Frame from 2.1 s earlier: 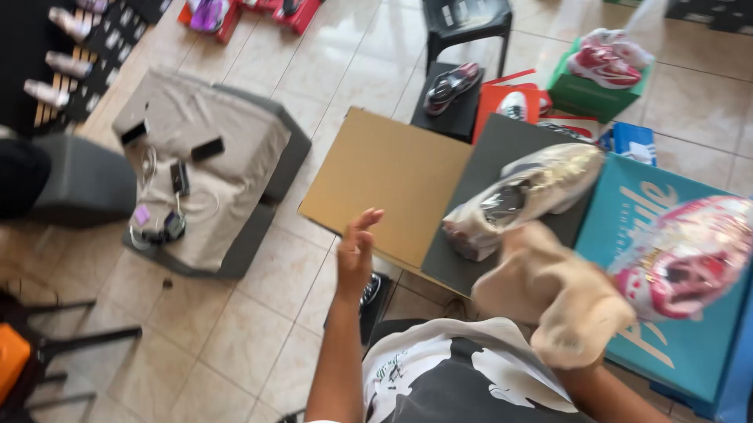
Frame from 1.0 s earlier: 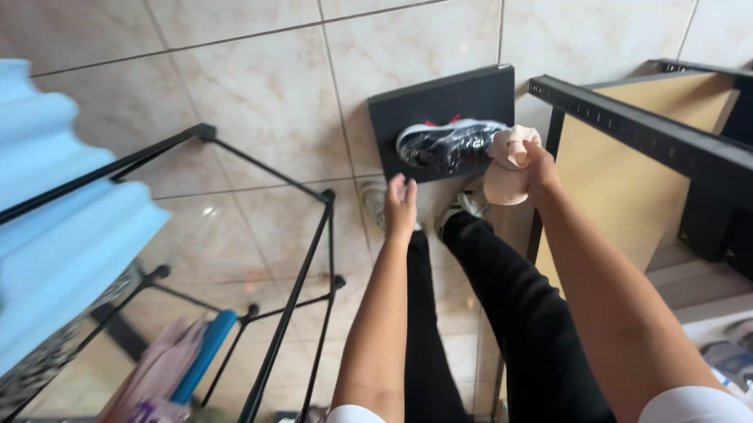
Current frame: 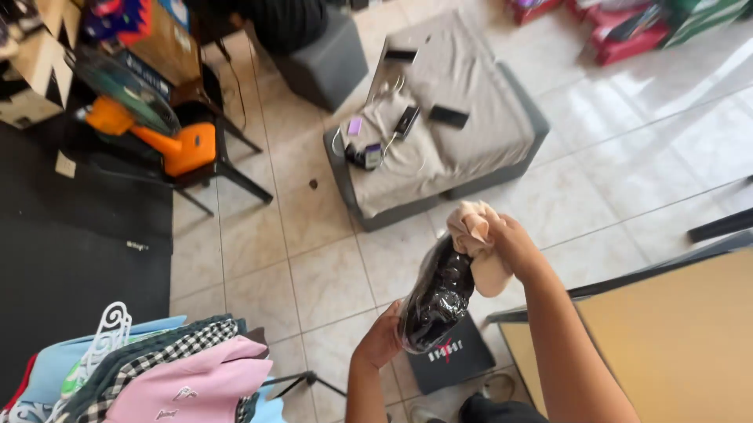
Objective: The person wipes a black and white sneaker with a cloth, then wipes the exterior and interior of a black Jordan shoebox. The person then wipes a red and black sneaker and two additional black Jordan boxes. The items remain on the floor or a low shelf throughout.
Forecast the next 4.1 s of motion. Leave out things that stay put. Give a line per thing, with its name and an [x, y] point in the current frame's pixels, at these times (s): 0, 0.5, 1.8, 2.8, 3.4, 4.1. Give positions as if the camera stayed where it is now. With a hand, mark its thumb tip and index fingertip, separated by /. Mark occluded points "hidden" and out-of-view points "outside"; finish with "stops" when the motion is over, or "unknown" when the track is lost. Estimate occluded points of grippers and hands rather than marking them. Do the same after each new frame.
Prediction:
beige cloth: [479, 244] outside outside outside outside outside
black and white plastic-wrapped sneaker: [438, 294] [589, 303] outside outside outside outside
left hand: [400, 318]/[414, 299] [516, 305]/[547, 305] outside outside outside outside
right hand: [489, 214]/[475, 229] outside outside outside outside unknown

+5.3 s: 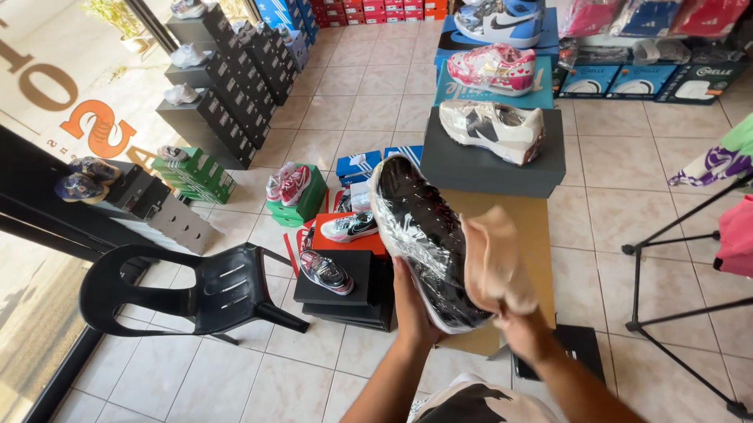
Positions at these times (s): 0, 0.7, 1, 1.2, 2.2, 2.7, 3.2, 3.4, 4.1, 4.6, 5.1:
beige cloth: [497, 261] [495, 318] [516, 207] [476, 213] [626, 301] [578, 344] [477, 240] [468, 308] [466, 237] [469, 319] [465, 245]
black and white plastic-wrapped sneaker: [426, 244] [430, 235] [473, 252] [480, 268] [522, 296] [464, 305] [480, 327] [491, 273] [475, 314] [458, 246] [457, 297]
left hand: [394, 261]/[424, 238] [403, 247]/[400, 229] [442, 266]/[439, 239] [461, 275]/[439, 235] [472, 330]/[463, 280] [437, 315]/[460, 285] [449, 321]/[455, 288] [452, 315]/[457, 281] [474, 335]/[451, 282] [436, 295]/[422, 260] [445, 277]/[442, 260]
right hand: [500, 273]/[496, 275] [447, 282]/[543, 241] [509, 228]/[517, 251] [462, 248]/[484, 175] [542, 313]/[572, 274] [545, 335]/[543, 295] [479, 270]/[461, 232] [463, 383]/[422, 353] [483, 258]/[468, 222] [473, 325]/[448, 299] [477, 249]/[473, 217]

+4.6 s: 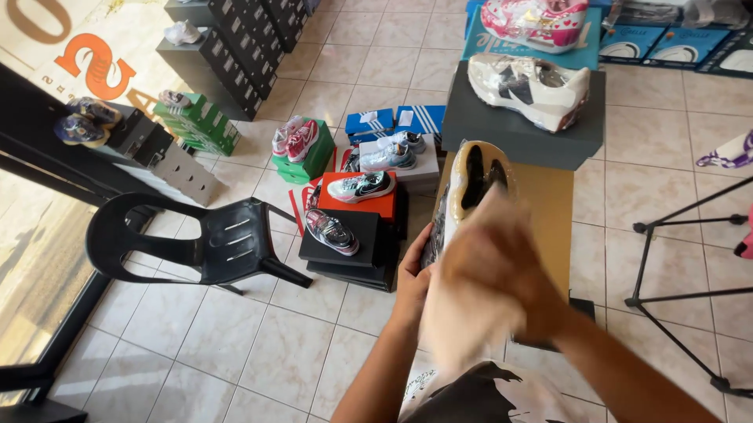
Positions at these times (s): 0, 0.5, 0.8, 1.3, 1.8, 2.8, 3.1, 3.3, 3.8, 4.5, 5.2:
beige cloth: [473, 294] [477, 216] [444, 312] [437, 323] [557, 323] [467, 239] [497, 221] [552, 213] [572, 236] [526, 293] [542, 262]
black and white plastic-wrapped sneaker: [471, 217] [464, 270] [432, 236] [437, 208] [481, 225] [491, 278] [533, 271] [549, 275] [517, 264] [562, 349] [475, 257]
left hand: [442, 266]/[432, 229] [453, 249]/[452, 230] [512, 183]/[503, 195] [418, 237]/[432, 212] [473, 271]/[385, 213] [482, 305]/[477, 263] [486, 318]/[499, 276] [501, 316]/[496, 260] [508, 297]/[485, 243] [498, 273]/[504, 264] [412, 242]/[411, 237]
right hand: [477, 300]/[453, 272] [490, 222]/[490, 188] [470, 296]/[466, 235] [463, 325]/[457, 272] [513, 290]/[531, 254] [484, 235]/[474, 224] [518, 223]/[512, 215] [541, 178]/[525, 197] [591, 278]/[586, 255] [574, 331]/[554, 333] [536, 274]/[535, 260]

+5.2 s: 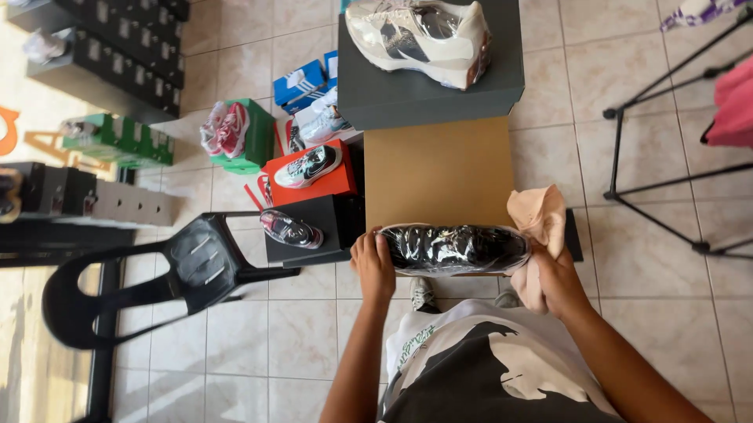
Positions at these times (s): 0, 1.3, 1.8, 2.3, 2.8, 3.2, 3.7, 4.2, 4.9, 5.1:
beige cloth: [537, 233] [610, 266] [556, 156] [447, 90] [553, 178] [588, 238] [589, 180] [611, 200] outside [709, 235]
black and white plastic-wrapped sneaker: [453, 249] [507, 297] [434, 176] [385, 83] [310, 97] stops
black Jordan shoebox: [571, 235] [571, 235] [571, 235] [571, 235] [571, 235] [571, 235] [571, 235] [525, 213] [602, 240] [542, 216]
left hand: [382, 237]/[382, 228] [454, 304]/[445, 287] [373, 181]/[345, 156] [325, 52]/[319, 41] [333, 116]/[317, 101] [556, 284]/[557, 272] [498, 233]/[480, 230] [505, 212]/[479, 211] [531, 251]/[478, 212] [445, 240]/[397, 213]
right hand: [530, 249]/[528, 231] [620, 292]/[594, 273] [537, 184]/[542, 147] [413, 100]/[437, 79] [549, 187]/[552, 166] [593, 248]/[591, 244] [584, 181]/[585, 178] [588, 198]/[596, 200] [729, 290]/[738, 283] [666, 259]/[671, 274]

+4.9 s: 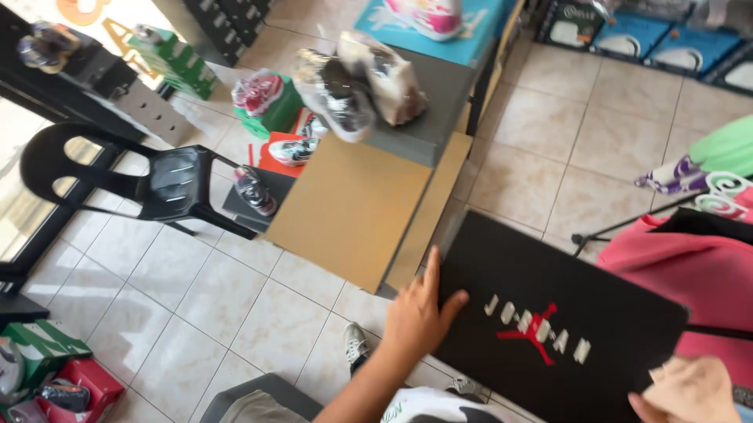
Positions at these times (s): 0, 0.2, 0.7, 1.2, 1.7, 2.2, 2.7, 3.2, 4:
beige cloth: [694, 391] [627, 346] [413, 294] [264, 258] [303, 201] [387, 226] [355, 215] [322, 205] [350, 228]
black Jordan shoebox: [551, 323] [457, 310] [226, 259] [223, 251] [220, 249] [208, 263] [234, 268] [249, 264] [258, 255]
left hand: [462, 300]/[431, 252] [392, 264]/[363, 228] [267, 240]/[254, 215] [250, 234]/[253, 206] [254, 232]/[257, 204] [254, 235]/[250, 207] [255, 237]/[259, 210] [255, 238]/[259, 210] [242, 230]/[250, 204]
right hand: [644, 409]/[652, 404] [585, 354]/[587, 370] [390, 307]/[405, 317] [263, 256]/[265, 230] [284, 224]/[299, 204] [355, 198]/[389, 206] [320, 199]/[344, 210] [285, 177]/[311, 188] [337, 240]/[346, 205]

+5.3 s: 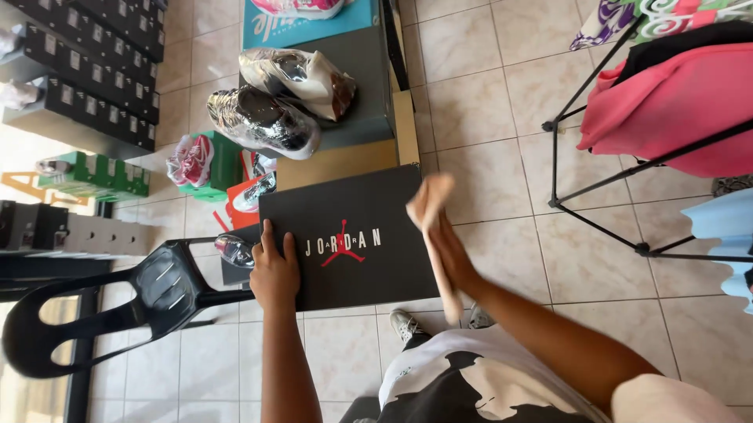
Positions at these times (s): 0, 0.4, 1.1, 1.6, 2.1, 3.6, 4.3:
beige cloth: [433, 229] [432, 196] [403, 275] [227, 277] [254, 237] [205, 160] [387, 122]
black Jordan shoebox: [347, 241] [342, 236] [324, 261] [361, 265] [348, 259] [337, 220] [352, 210]
left hand: [289, 238]/[266, 224] [288, 236]/[266, 221] [324, 335]/[317, 265] [224, 296]/[222, 271] [257, 260]/[266, 233] [269, 173]/[221, 159] [431, 147]/[428, 116]
right hand: [430, 231]/[434, 204] [439, 191]/[416, 176] [401, 303]/[413, 266] [413, 276]/[436, 239] [392, 274]/[407, 260] [423, 171]/[431, 139] [429, 164]/[430, 131]

